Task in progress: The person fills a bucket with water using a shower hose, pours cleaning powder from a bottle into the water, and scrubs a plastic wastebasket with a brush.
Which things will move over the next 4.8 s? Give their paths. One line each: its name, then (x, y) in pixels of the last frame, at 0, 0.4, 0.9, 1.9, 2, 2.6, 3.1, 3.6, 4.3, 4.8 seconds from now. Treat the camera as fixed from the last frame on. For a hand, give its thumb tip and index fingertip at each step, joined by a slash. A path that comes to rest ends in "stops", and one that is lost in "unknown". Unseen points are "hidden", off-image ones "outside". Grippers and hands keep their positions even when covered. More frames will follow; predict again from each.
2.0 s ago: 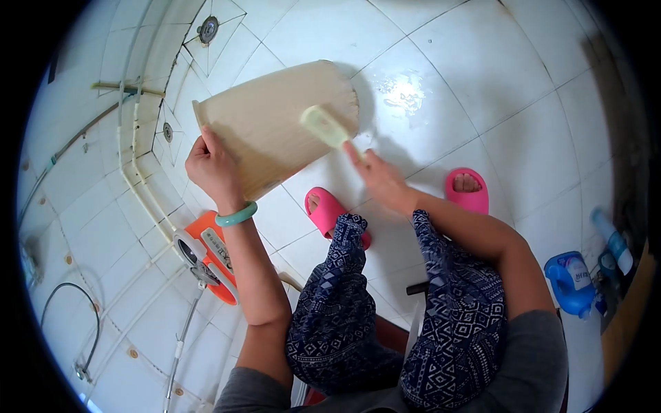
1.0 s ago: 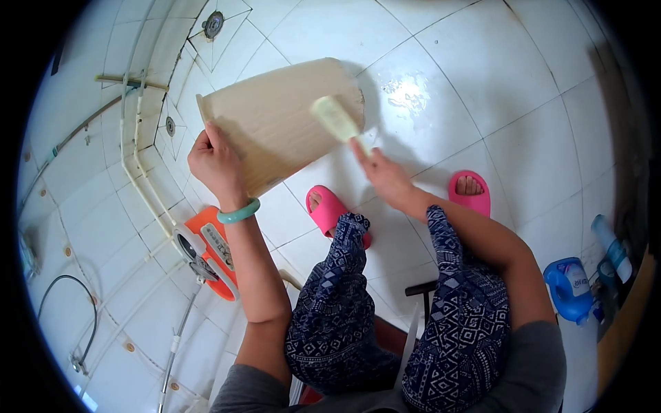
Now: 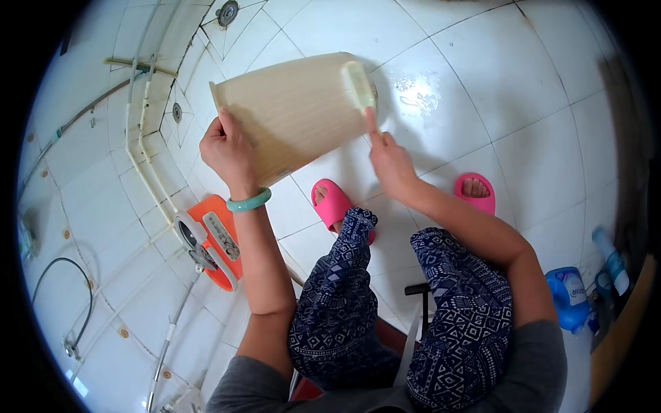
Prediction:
pale yellow scrub brush: (365, 97) (376, 98) (345, 95) (339, 96) (356, 88) (347, 94) (336, 108) (362, 69) (384, 121) (374, 119)
right hand: (368, 158)/(363, 115) (378, 155)/(378, 112) (370, 149)/(368, 104) (378, 145)/(361, 102) (381, 140)/(365, 97) (371, 153)/(356, 105) (367, 159)/(358, 115) (375, 125)/(373, 83) (396, 165)/(391, 124) (390, 166)/(385, 124)

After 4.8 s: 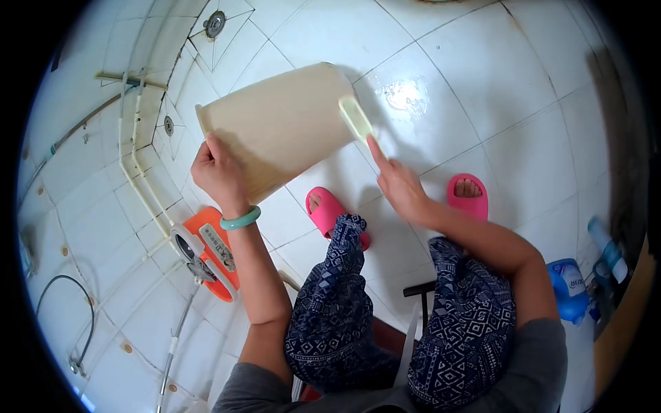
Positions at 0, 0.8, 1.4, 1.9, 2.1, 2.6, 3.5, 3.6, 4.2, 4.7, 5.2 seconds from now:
beige plastic wastebasket: (277, 126) (280, 127) (281, 129) (277, 125) (273, 129) (276, 130) (276, 129) (274, 130) (268, 135) stops
pale yellow scrub brush: (362, 127) (346, 118) (331, 121) (274, 156) (308, 146) (306, 143) (260, 156) (267, 148) (287, 128) (250, 145) (293, 119)
left hand: (208, 133)/(225, 150) (210, 133)/(227, 155) (207, 141)/(227, 154) (209, 140)/(228, 156) (205, 143)/(226, 161) (208, 142)/(230, 157) (209, 145)/(229, 159) (206, 150)/(225, 162) stops
right hand: (380, 172)/(373, 132) (370, 167)/(360, 127) (352, 176)/(334, 136) (335, 179)/(299, 159) (350, 174)/(317, 156) (353, 176)/(316, 155) (323, 185)/(284, 158) (324, 182)/(286, 153) (332, 173)/(292, 139) (315, 186)/(271, 150) (322, 179)/(299, 131)

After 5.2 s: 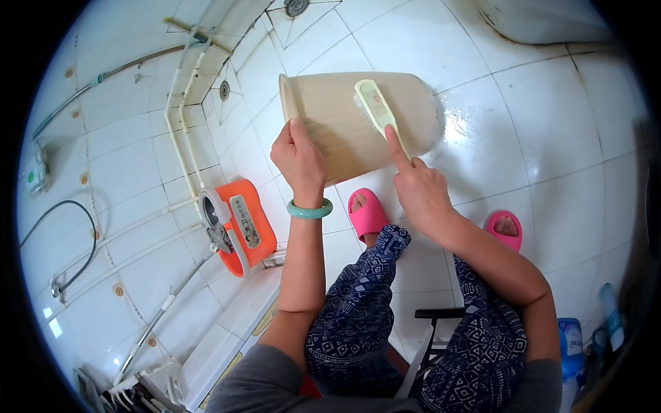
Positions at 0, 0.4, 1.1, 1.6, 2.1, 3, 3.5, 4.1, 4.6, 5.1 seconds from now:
beige plastic wastebasket: (357, 124) (359, 122) (368, 121) (396, 131) (397, 133) (383, 138) (377, 143) (366, 144) (363, 144) (382, 144)
pale yellow scrub brush: (382, 116) (423, 101) (390, 103) (455, 131) (459, 130) (425, 132) (426, 139) (410, 144) (426, 139) (404, 150)
left hand: (295, 120)/(304, 141) (299, 116)/(309, 140) (334, 115)/(336, 137) (352, 135)/(345, 158) (345, 129)/(343, 144) (396, 174)/(390, 181) (386, 197)/(381, 196) (370, 204)/(364, 201) (365, 205)/(356, 203) (386, 185)/(379, 181)
right hand: (393, 180)/(387, 128) (425, 153)/(423, 111) (415, 157)/(411, 115) (460, 180)/(461, 144) (458, 170)/(464, 136) (440, 183)/(438, 140) (436, 188)/(432, 148) (426, 191)/(428, 148) (424, 180)/(425, 143) (413, 205)/(417, 161)

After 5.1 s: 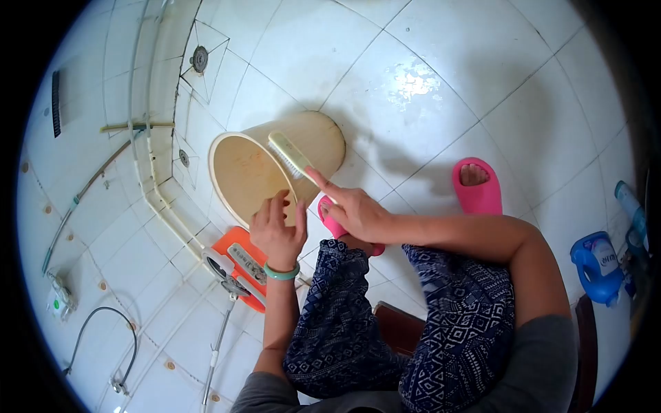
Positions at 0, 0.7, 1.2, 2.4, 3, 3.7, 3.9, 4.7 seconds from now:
beige plastic wastebasket: (275, 167) (281, 181) (263, 200) (261, 198) (277, 192) (278, 190) (279, 187) (270, 178)
pale yellow scrub brush: (299, 161) (312, 155) (243, 202) (251, 184) (313, 146) (329, 139) (319, 148) (295, 146)
left hand: (295, 202)/(289, 201) (310, 234)/(307, 226) (313, 246)/(304, 241) (313, 229)/(300, 224) (311, 227)/(307, 226) (304, 220)/(301, 221) (305, 219)/(303, 222) (294, 203)/(293, 208)
right hand: (335, 206)/(316, 164) (344, 190)/(324, 153) (289, 231)/(268, 198) (290, 194)/(276, 178) (340, 177)/(326, 158) (346, 163)/(345, 163) (345, 169)/(347, 173) (332, 179)/(325, 176)

